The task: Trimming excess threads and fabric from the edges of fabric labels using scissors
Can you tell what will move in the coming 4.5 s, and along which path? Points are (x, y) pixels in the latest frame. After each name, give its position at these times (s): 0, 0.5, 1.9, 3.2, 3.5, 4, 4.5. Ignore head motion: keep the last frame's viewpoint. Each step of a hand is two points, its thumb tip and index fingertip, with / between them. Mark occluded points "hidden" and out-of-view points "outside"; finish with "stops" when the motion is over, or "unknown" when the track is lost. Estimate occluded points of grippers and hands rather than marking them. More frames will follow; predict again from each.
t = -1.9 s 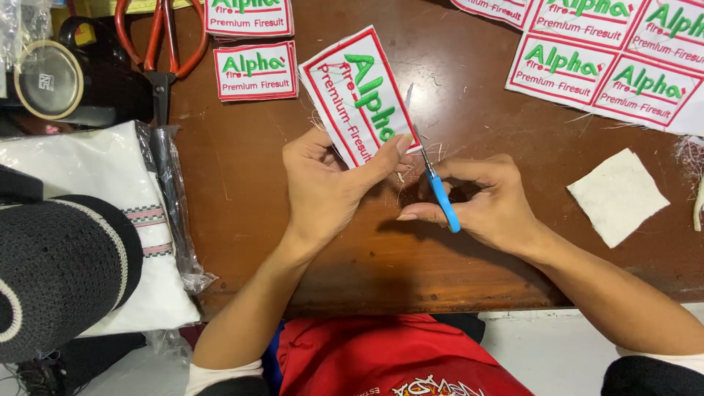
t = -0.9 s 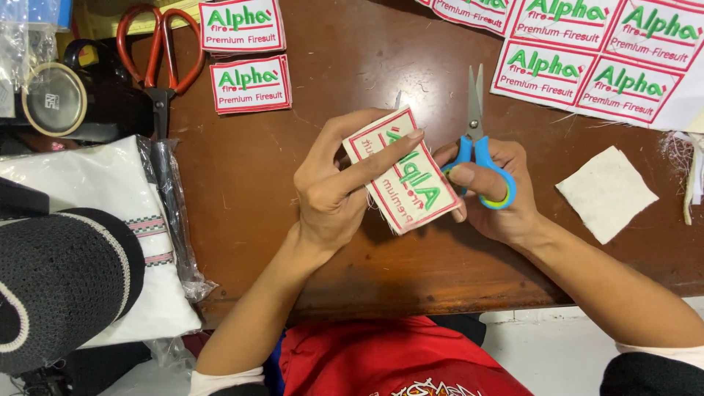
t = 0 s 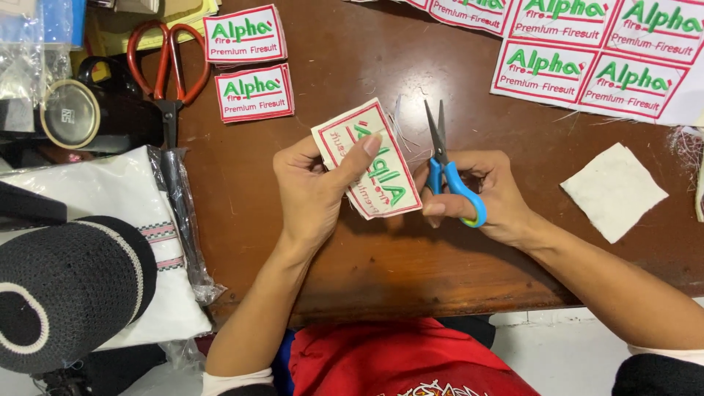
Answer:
embroidered Alpha fabric label: (368, 158) (378, 170) stops
blue-handled scissors: (443, 165) (426, 189) stops
left hand: (377, 143)/(367, 140) (390, 151)/(378, 144) (397, 156)/(384, 155) stops
right hand: (412, 205)/(420, 192) (400, 228)/(409, 206) (401, 216)/(417, 202) stops

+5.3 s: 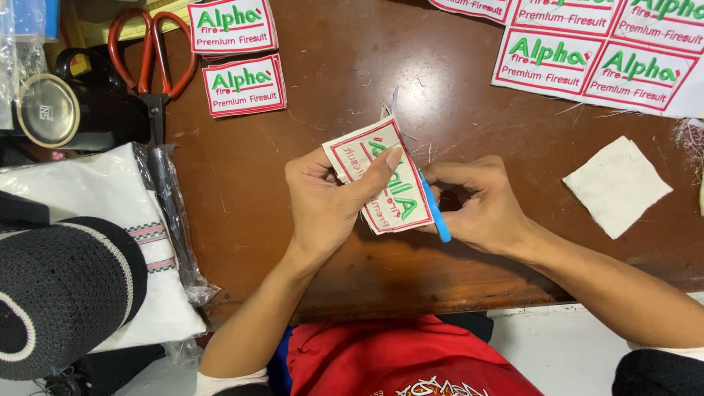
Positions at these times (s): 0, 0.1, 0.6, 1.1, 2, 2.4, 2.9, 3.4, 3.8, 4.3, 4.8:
embroidered Alpha fabric label: (381, 175) (381, 174) (379, 174) (379, 177) (383, 180) (384, 178) (388, 182) (387, 182) (384, 187) stops
left hand: (397, 156)/(384, 153) (397, 156)/(384, 153) (389, 148)/(377, 154) (389, 150)/(378, 164) (393, 153)/(384, 166) (394, 152)/(385, 166) (399, 156)/(389, 173) (399, 154)/(388, 154) stops

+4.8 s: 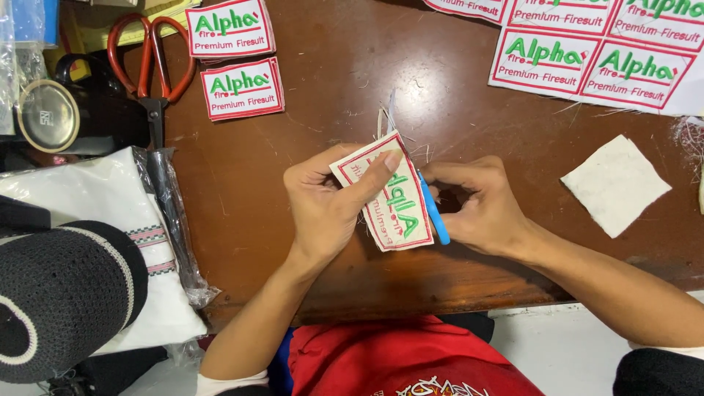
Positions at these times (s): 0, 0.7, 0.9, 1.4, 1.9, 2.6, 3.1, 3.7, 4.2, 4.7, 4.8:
left hand: (399, 159)/(390, 155) (401, 162)/(391, 158) (401, 160)/(392, 157) (395, 156)/(386, 153) (398, 158)/(389, 154) (389, 152)/(379, 140) stops

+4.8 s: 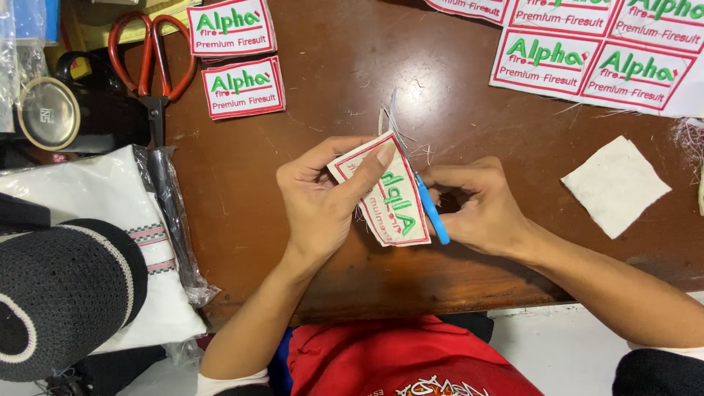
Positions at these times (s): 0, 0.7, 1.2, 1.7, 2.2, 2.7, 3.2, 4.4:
embroidered Alpha fabric label: (382, 189) (382, 189) (384, 190) (381, 188) (368, 179) (357, 141) (401, 159) (371, 157)
blue-handled scissors: (421, 186) (420, 183) (421, 182) (420, 185) (423, 177) (479, 126) (494, 118) (429, 156)
left hand: (392, 152)/(381, 138) (392, 154)/(380, 139) (392, 155)/(383, 139) (391, 151)/(380, 137) (372, 144)/(363, 132) (358, 135)/(352, 121) (413, 217)/(430, 208) (388, 201)/(396, 202)
right hand: (396, 214)/(419, 209) (397, 209)/(420, 205) (399, 209)/(421, 206) (395, 215)/(416, 207) (399, 210)/(416, 203) (434, 143)/(438, 152) (458, 147)/(441, 142) (415, 205)/(450, 190)

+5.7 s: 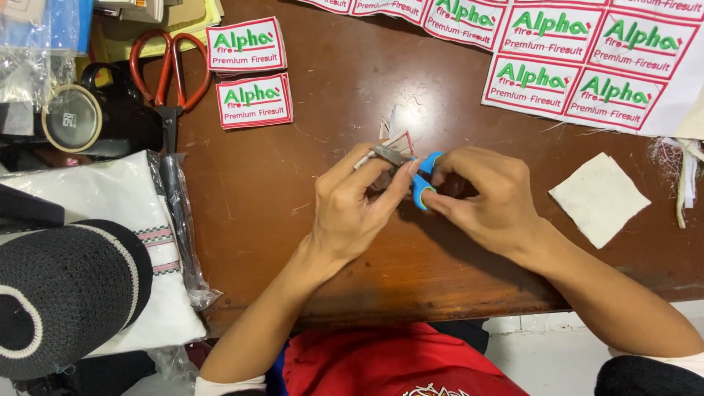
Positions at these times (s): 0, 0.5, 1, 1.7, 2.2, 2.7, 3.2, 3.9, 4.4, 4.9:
embroidered Alpha fabric label: (380, 155) (360, 149) (397, 158) (334, 134) (334, 136) (337, 141) stops
blue-handled scissors: (411, 171) (440, 136) (468, 116) (412, 179) stops
left hand: (415, 164)/(401, 174) (369, 161)/(353, 131) (366, 185)/(385, 137) (383, 154)/(351, 127) (379, 155)/(341, 122) (383, 158)/(350, 127) stops
right hand: (417, 186)/(438, 184) (420, 182)/(427, 146) (437, 162)/(448, 130) (396, 226)/(395, 176) (391, 232)/(393, 194) (389, 224)/(395, 190) stops

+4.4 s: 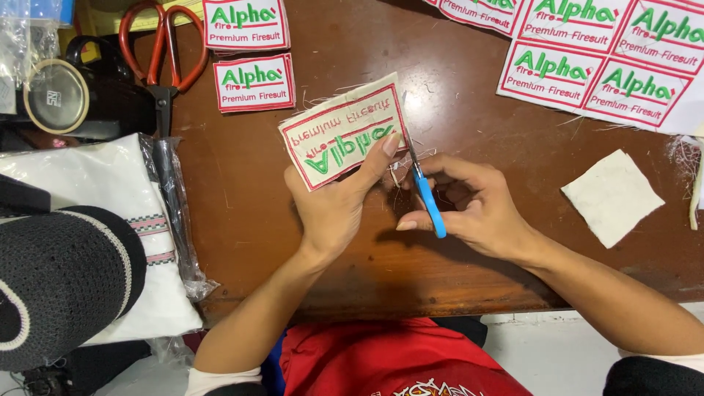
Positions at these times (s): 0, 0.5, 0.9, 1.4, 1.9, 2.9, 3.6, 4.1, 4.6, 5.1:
embroidered Alpha fabric label: (343, 132) (343, 131) (347, 135) (345, 136) (350, 137) (352, 141) (351, 140) (353, 144) stops
left hand: (394, 149)/(361, 113) (392, 148)/(360, 114) (398, 151)/(363, 115) (396, 151)/(362, 114) (398, 155)/(364, 116) (398, 151)/(367, 115) (400, 154)/(371, 119) (400, 158)/(371, 118) (401, 160)/(371, 118) (402, 163)/(371, 120)

